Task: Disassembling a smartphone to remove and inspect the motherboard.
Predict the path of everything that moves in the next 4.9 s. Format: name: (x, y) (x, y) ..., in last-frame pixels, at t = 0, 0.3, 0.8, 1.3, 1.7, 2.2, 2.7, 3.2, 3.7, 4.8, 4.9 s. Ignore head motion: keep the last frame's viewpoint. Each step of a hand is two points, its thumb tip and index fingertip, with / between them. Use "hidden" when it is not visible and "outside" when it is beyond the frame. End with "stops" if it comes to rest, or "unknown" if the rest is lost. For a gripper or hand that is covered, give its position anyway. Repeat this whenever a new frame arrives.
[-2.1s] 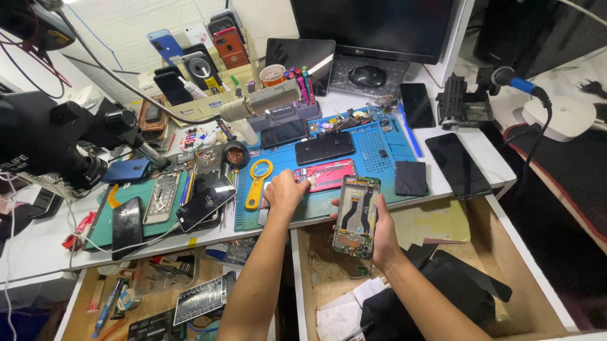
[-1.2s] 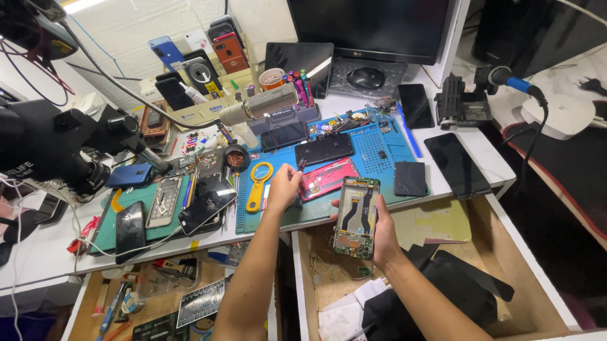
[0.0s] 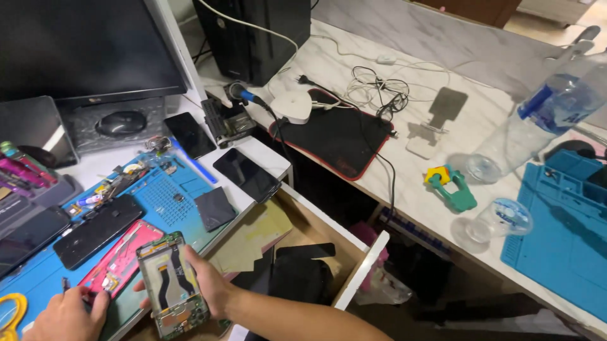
opened phone chassis with black flex cables: (172, 286) (172, 283) (174, 286) (179, 270) (173, 281) stops
red phone back cover: (121, 260) (122, 264) (125, 258) (126, 246) (121, 257) (107, 268) (116, 263) stops
small green circuit board: (166, 242) (167, 243) (168, 242) (170, 230) (163, 239) stops
left hand: (104, 290)/(90, 300) (106, 294)/(96, 305) (111, 279)/(90, 305) (80, 265)/(82, 273) (83, 293)/(78, 306) (35, 310)/(43, 277) (53, 295)/(62, 290) (80, 281)/(68, 285) (87, 279)/(71, 280) (121, 313)/(161, 302) (134, 313)/(169, 293)
right hand: (184, 242)/(142, 268) (183, 242)/(141, 288) (185, 243)/(143, 270) (192, 235)/(154, 256) (184, 243)/(147, 266) (181, 246)/(144, 267) (181, 247)/(146, 267) (182, 246)/(144, 269) (180, 249)/(143, 272) (175, 249)/(134, 279) (176, 250)/(135, 278)

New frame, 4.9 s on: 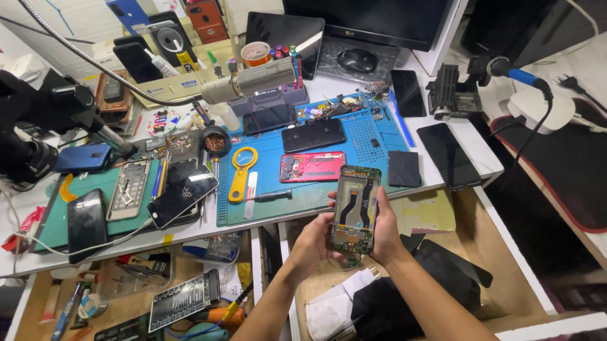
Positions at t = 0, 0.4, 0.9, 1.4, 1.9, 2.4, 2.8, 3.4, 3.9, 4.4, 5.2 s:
opened phone chassis with black flex cables: (356, 209) (349, 208) (339, 202) (331, 207) (328, 242) (325, 256) (329, 200) (338, 201) (346, 194) stops
small green circuit board: (367, 171) (361, 171) (349, 164) (354, 179) (367, 238) (362, 280) (319, 233) (324, 232) (327, 223) stops
left hand: (323, 213)/(346, 215) (327, 221)/(341, 212) (317, 215)/(328, 204) (303, 210)/(309, 200) (298, 222)/(304, 194) (252, 196)/(298, 196) (307, 216)/(313, 198) (307, 213)/(315, 201) (318, 228)/(318, 201) (322, 230)/(321, 203) (319, 224)/(311, 197)
right hand: (378, 187)/(337, 189) (368, 184)/(330, 189) (360, 189)/(328, 192) (378, 186)/(333, 195) (355, 207)/(322, 244) (332, 235)/(312, 258) (346, 201)/(330, 200) (341, 201)/(335, 203) (349, 200)/(343, 193) stops

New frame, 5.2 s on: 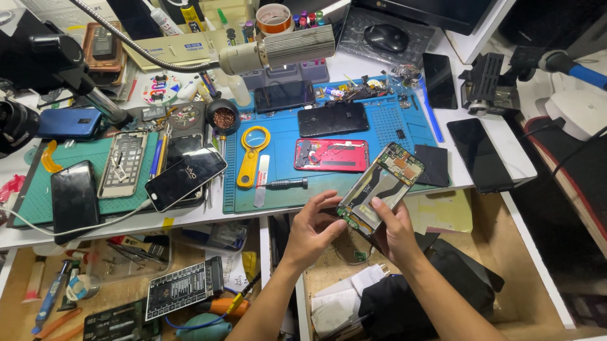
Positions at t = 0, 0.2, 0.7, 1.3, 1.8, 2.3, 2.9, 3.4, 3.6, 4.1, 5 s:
opened phone chassis with black flex cables: (380, 189) (382, 188) (374, 192) (376, 191) (393, 184) (389, 187) (382, 197) (380, 197) (379, 194) (378, 190) (388, 189)
left hand: (344, 223)/(335, 191) (339, 213)/(338, 204) (344, 216)/(345, 213) (341, 214)/(339, 207) (329, 211)/(335, 211) (280, 205)/(310, 210) (273, 205)/(308, 198) (275, 204)/(307, 195) (281, 202)/(311, 194) (310, 205)/(319, 198) (358, 218)/(344, 200)
right hand: (373, 199)/(374, 187) (374, 198)/(376, 193) (370, 199)/(367, 197) (373, 200)/(369, 193) (391, 195)/(395, 180) (382, 201)/(387, 183) (368, 212)/(370, 194) (369, 211)/(368, 194) (370, 209)/(370, 192) (376, 199)/(373, 191) (382, 199)/(384, 187)

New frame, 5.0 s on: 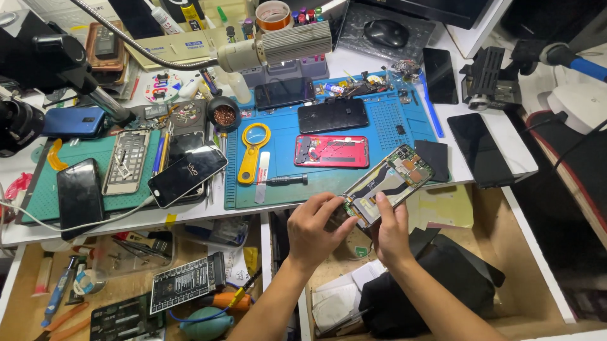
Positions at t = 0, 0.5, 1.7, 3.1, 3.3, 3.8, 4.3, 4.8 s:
opened phone chassis with black flex cables: (387, 186) (384, 188) (382, 187) (370, 192) (370, 192) (363, 196) (357, 199) (352, 201)
small green circuit board: (353, 208) (351, 209) (350, 211) (348, 222) (349, 223) (345, 223) stops
left hand: (356, 215)/(343, 197) (353, 214)/(344, 209) (338, 204)/(336, 193) (344, 212)/(340, 198) (343, 211)/(342, 207) (338, 206)/(337, 207) stops
right hand: (381, 195)/(383, 183) (380, 195)/(382, 183) (374, 195)/(377, 184) (350, 205)/(362, 189) (351, 203)/(362, 192) (348, 205)/(356, 197) (346, 206)/(354, 202) (347, 208)/(351, 204)

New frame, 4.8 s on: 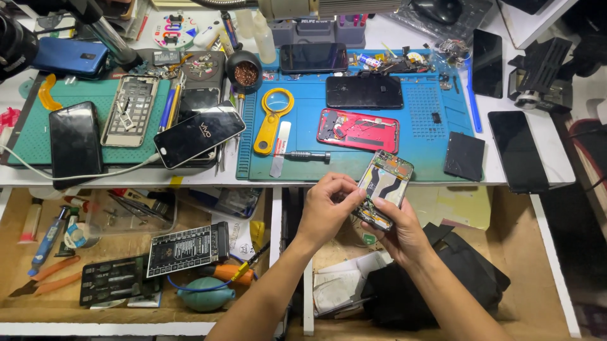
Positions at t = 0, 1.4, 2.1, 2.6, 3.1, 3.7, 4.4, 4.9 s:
opened phone chassis with black flex cables: (382, 190) (438, 177) (416, 178) (419, 180) (422, 182) (421, 183) stops
small green circuit board: (366, 211) (388, 190) (372, 195) (376, 200) stops
left hand: (363, 193)/(360, 194) (385, 213)/(389, 207) (371, 203)/(376, 186) (368, 198)/(365, 188) (376, 206)/(376, 199) (378, 206)/(379, 202) (373, 208)/(376, 205) (375, 209)/(374, 204)
right hand: (375, 197)/(378, 193) (419, 184)/(432, 173) (383, 193)/(401, 173) (380, 195)/(403, 175) (382, 192)/(402, 177) (380, 193)/(400, 178) (377, 197)/(395, 185) (381, 197)/(398, 185)

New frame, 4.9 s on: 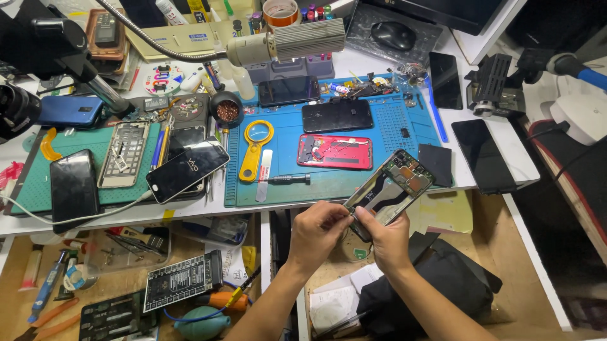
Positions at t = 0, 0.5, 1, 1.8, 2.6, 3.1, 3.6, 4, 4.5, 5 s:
opened phone chassis with black flex cables: (387, 193) (389, 192) (391, 191) (367, 200) (356, 216) (343, 229) (341, 231) (339, 235) (340, 234) (346, 226)
small green circuit board: (349, 215) (350, 213) (345, 216) (295, 191) stops
left hand: (350, 219)/(348, 215) (355, 221)/(351, 204) (353, 222)/(349, 214) (298, 194)/(284, 178) (345, 217)/(327, 187) (345, 212)/(348, 206) (345, 212)/(348, 210) (345, 214)/(343, 213) (347, 217)/(342, 207) (331, 205)/(327, 198)
right hand: (358, 208)/(373, 196) (360, 199)/(374, 189) (365, 197)/(377, 189) (349, 212)/(357, 198) (354, 206)/(353, 202) (340, 219)/(338, 215) (341, 221)/(333, 212) (340, 227)/(331, 217) (341, 223)/(330, 211) (345, 215)/(341, 208)

